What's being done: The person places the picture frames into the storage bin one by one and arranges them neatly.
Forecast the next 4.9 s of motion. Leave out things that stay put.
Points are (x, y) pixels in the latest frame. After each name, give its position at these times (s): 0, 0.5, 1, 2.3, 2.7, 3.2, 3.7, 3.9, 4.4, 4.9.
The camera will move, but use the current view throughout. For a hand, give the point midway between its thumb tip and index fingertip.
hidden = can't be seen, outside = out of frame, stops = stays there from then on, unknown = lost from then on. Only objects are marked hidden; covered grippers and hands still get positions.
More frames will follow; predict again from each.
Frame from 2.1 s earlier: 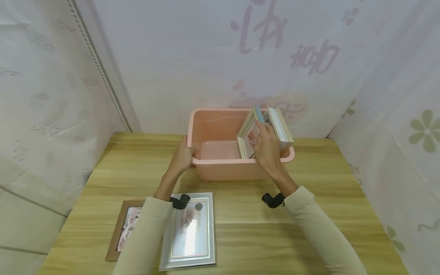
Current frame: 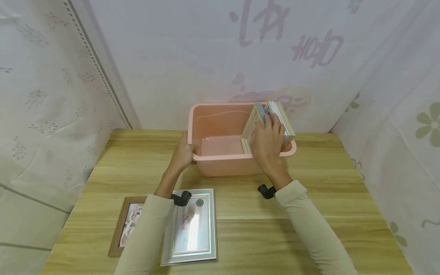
white picture frame with gold trim: (190, 225) (190, 225) (190, 225) (190, 225) (191, 226) (193, 226) (203, 223) (208, 221) (217, 212) (224, 205)
right hand: (253, 127) (253, 128) (252, 127) (206, 188) (197, 194) (202, 197) (214, 196) (216, 194) (225, 189) (231, 182)

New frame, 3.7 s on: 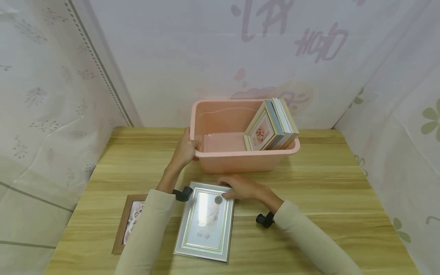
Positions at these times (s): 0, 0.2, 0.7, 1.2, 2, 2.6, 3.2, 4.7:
white picture frame with gold trim: (206, 221) (210, 219) (219, 210) (227, 203) (235, 191) (252, 150) (261, 95) (246, 124)
right hand: (216, 194) (218, 192) (227, 187) (233, 180) (237, 168) (268, 127) (289, 78) (252, 111)

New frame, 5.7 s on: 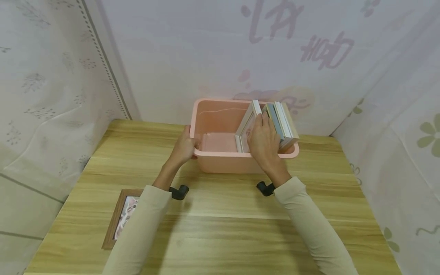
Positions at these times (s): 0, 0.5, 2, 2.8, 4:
right hand: (251, 121) (252, 122) (253, 123) (253, 124) (267, 131)

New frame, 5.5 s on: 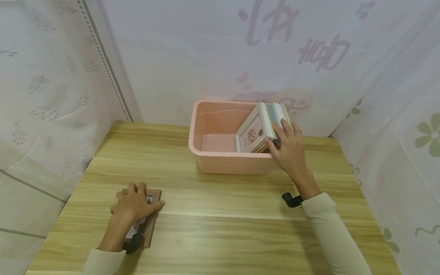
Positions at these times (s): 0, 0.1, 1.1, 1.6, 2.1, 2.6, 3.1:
brown wooden picture frame: (136, 218) (138, 216) (148, 167) (155, 131) (182, 108) (220, 98) (239, 101)
left hand: (147, 195) (146, 195) (154, 145) (152, 107) (182, 84) (220, 81) (240, 89)

